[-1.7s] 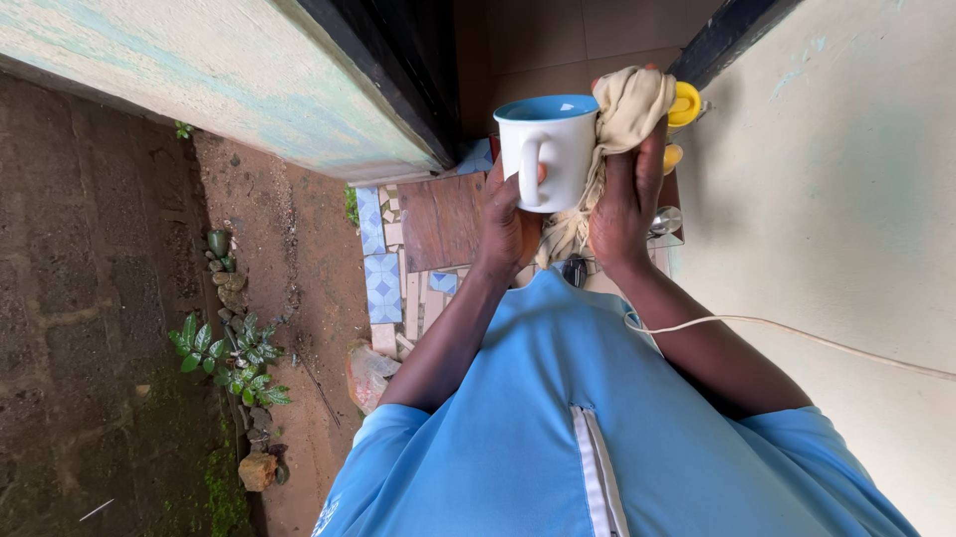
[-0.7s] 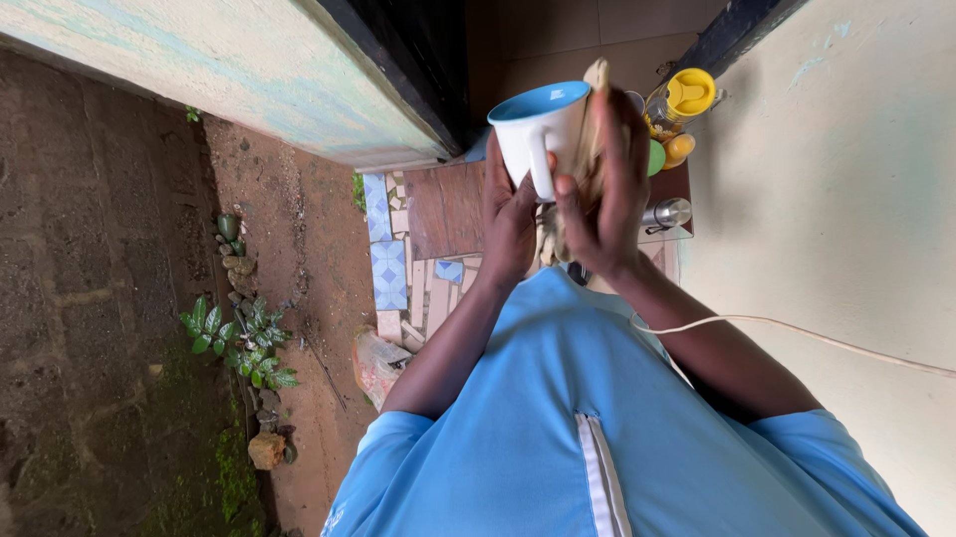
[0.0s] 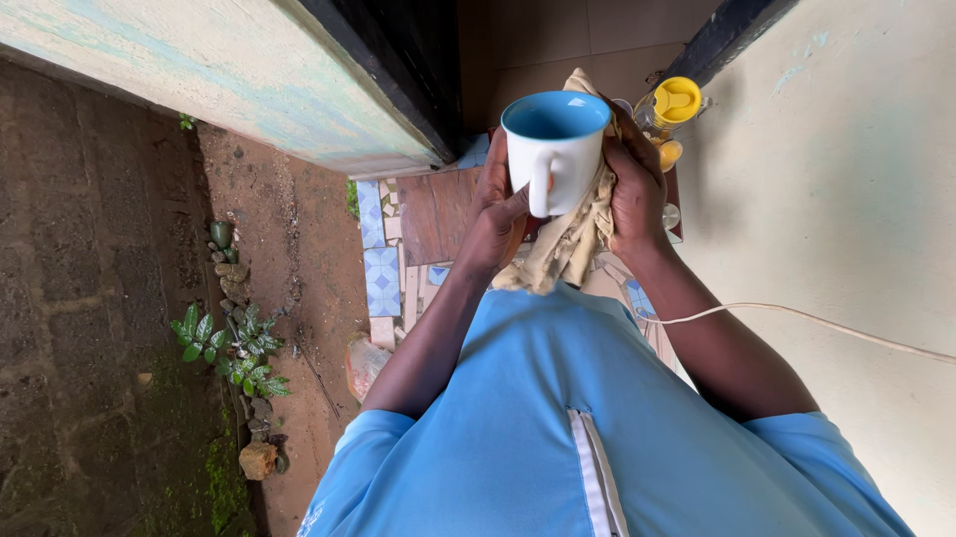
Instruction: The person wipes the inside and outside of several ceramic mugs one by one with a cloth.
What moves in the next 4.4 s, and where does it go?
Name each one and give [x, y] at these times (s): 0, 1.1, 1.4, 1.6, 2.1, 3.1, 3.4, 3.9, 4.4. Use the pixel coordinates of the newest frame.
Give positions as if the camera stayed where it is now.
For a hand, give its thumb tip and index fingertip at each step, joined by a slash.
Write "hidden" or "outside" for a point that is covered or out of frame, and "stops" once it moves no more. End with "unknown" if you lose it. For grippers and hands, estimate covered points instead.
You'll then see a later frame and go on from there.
white mug with blue interior: [554, 151] [556, 150] [529, 146] [527, 144] [536, 154] [556, 130] [554, 117] [544, 119] [504, 123]
beige cloth: [583, 216] [584, 218] [579, 135] [556, 143] [584, 193] [614, 130] [577, 130] [567, 198] [512, 116]
left hand: [541, 181]/[528, 115] [541, 213]/[514, 112] [564, 188]/[515, 119] [523, 173]/[505, 121] [504, 167]/[500, 111] [525, 144]/[505, 96] [533, 135]/[501, 88] [505, 127]/[497, 76] [475, 140]/[466, 111]
right hand: [610, 136]/[600, 94] [617, 131]/[606, 91] [568, 189]/[584, 140] [545, 198]/[544, 162] [602, 134]/[597, 91] [617, 154]/[629, 97] [558, 180]/[554, 148] [601, 118]/[597, 75] [506, 162]/[486, 130]

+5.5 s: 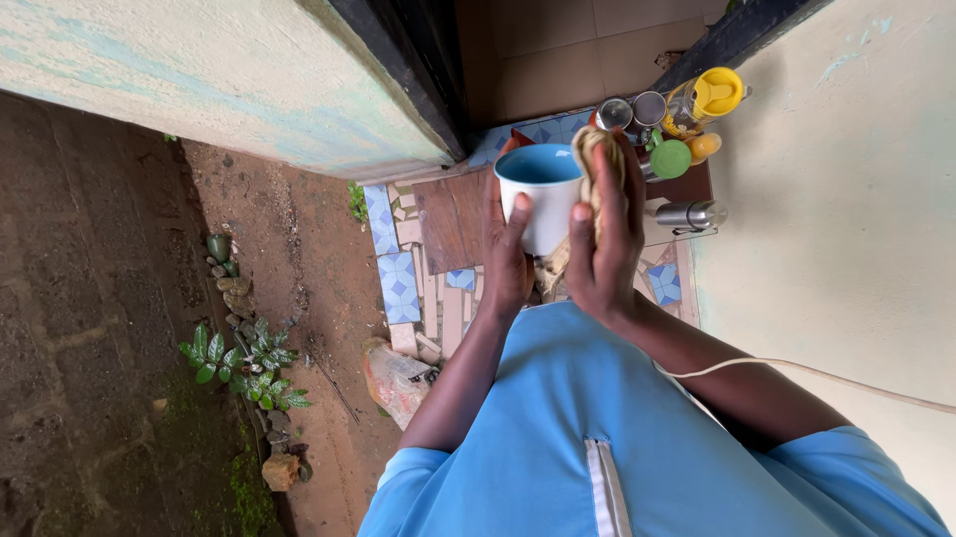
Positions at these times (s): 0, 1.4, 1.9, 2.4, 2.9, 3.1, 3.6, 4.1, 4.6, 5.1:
white mug with blue interior: [539, 197] [618, 208] [628, 206] [626, 210] [617, 205] [624, 212] [653, 234] [670, 253] [648, 241] [644, 225]
beige cloth: [592, 172] [712, 195] [704, 188] [694, 200] [695, 206] [702, 198] [709, 167] [706, 248] [686, 261] [745, 184]
left hand: [514, 196]/[511, 145] [617, 226]/[619, 191] [606, 216]/[602, 174] [622, 218]/[606, 177] [632, 217]/[603, 178] [628, 222]/[607, 181] [678, 272]/[614, 198] [706, 302]/[630, 212] [697, 277]/[604, 208] [677, 257]/[601, 192]
right hand: [589, 206]/[607, 147] [712, 240]/[692, 205] [712, 223]/[714, 174] [708, 229]/[681, 200] [720, 233]/[697, 194] [715, 229]/[682, 199] [722, 182]/[692, 158] [706, 175]/[684, 203] [662, 213]/[646, 181] [773, 140]/[741, 125]

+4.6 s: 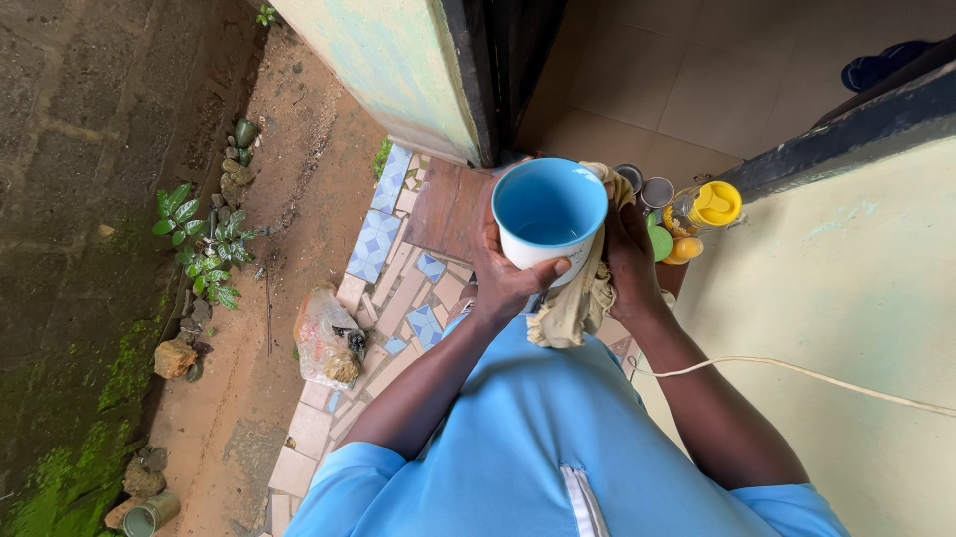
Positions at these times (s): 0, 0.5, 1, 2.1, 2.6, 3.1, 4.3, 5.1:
white mug with blue interior: [550, 218] [555, 205] [543, 233] [540, 254] [534, 246] [550, 222] stops
beige cloth: [587, 280] [652, 214] [581, 247] [610, 232] [587, 269] [610, 278] [599, 284] [595, 281]
left hand: [570, 264]/[531, 176] [570, 251]/[532, 154] [558, 280]/[560, 190] [538, 309]/[557, 203] [540, 302]/[549, 200] [562, 272]/[578, 193] [560, 272]/[576, 179] [582, 275]/[552, 169]
right hand: [587, 226]/[588, 193] [686, 181]/[671, 161] [569, 241]/[569, 212] [623, 255]/[603, 223] [607, 265]/[580, 241] [605, 241]/[584, 224] [603, 253]/[592, 242] [609, 244]/[597, 219]

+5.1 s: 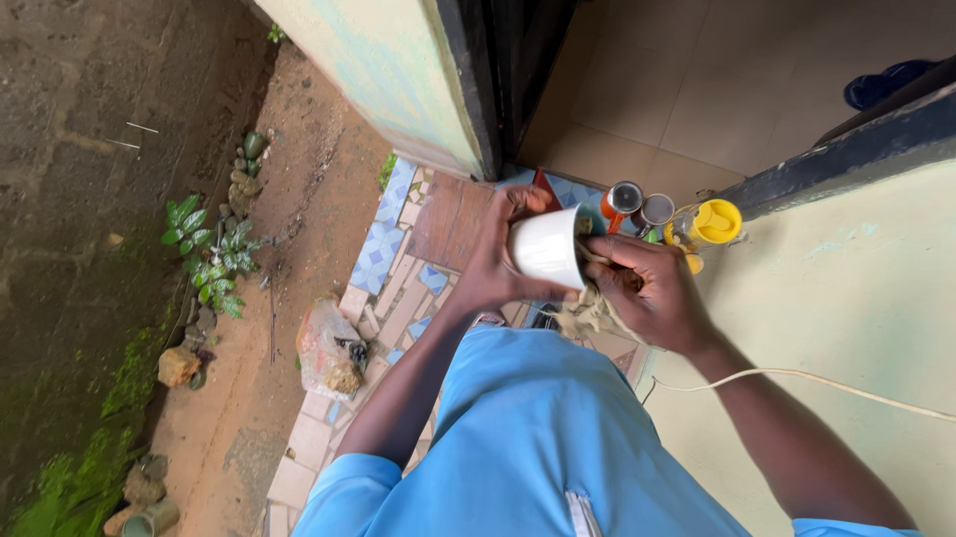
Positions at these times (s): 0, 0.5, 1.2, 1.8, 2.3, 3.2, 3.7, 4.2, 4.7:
white mug with blue interior: [548, 248] [563, 270] [428, 328] [329, 472] outside outside outside outside outside
beige cloth: [587, 303] [600, 321] [477, 368] [400, 486] outside outside outside outside outside
left hand: [574, 297]/[544, 193] [570, 269]/[566, 204] [446, 339]/[414, 283] [330, 480]/[317, 430] outside/[243, 521] outside outside outside outside
right hand: [601, 266]/[589, 241] [618, 304]/[602, 299] [500, 339]/[473, 331] [400, 471]/[360, 460] [355, 517]/[324, 512] outside outside outside outside

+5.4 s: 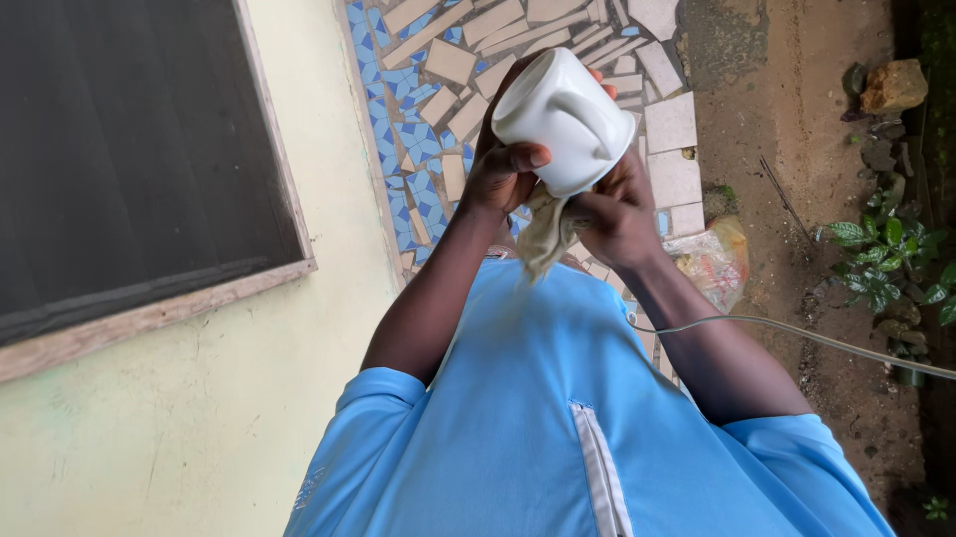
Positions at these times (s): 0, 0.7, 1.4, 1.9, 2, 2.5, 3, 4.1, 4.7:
white mug with blue interior: [563, 122] outside outside outside outside outside outside outside outside
beige cloth: [545, 231] [474, 84] outside outside outside outside outside outside outside
left hand: [548, 162]/[571, 65] outside outside outside outside outside outside outside outside
right hand: [575, 202]/[579, 121] [507, 47]/outside outside outside outside outside outside outside outside

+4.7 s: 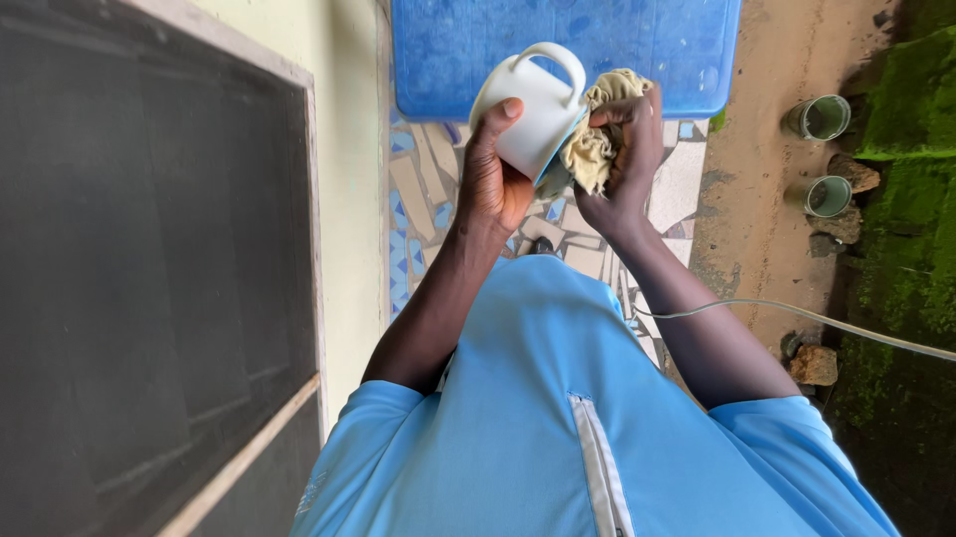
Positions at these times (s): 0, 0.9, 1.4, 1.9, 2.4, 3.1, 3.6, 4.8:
white mug with blue interior: [529, 116] outside outside outside outside outside outside outside
beige cloth: [597, 137] [479, 57] outside outside outside outside outside outside
left hand: [509, 106]/[523, 88] outside outside outside outside outside outside outside
right hand: [564, 147]/[603, 119] [492, 24]/[461, 6] outside outside outside outside outside outside

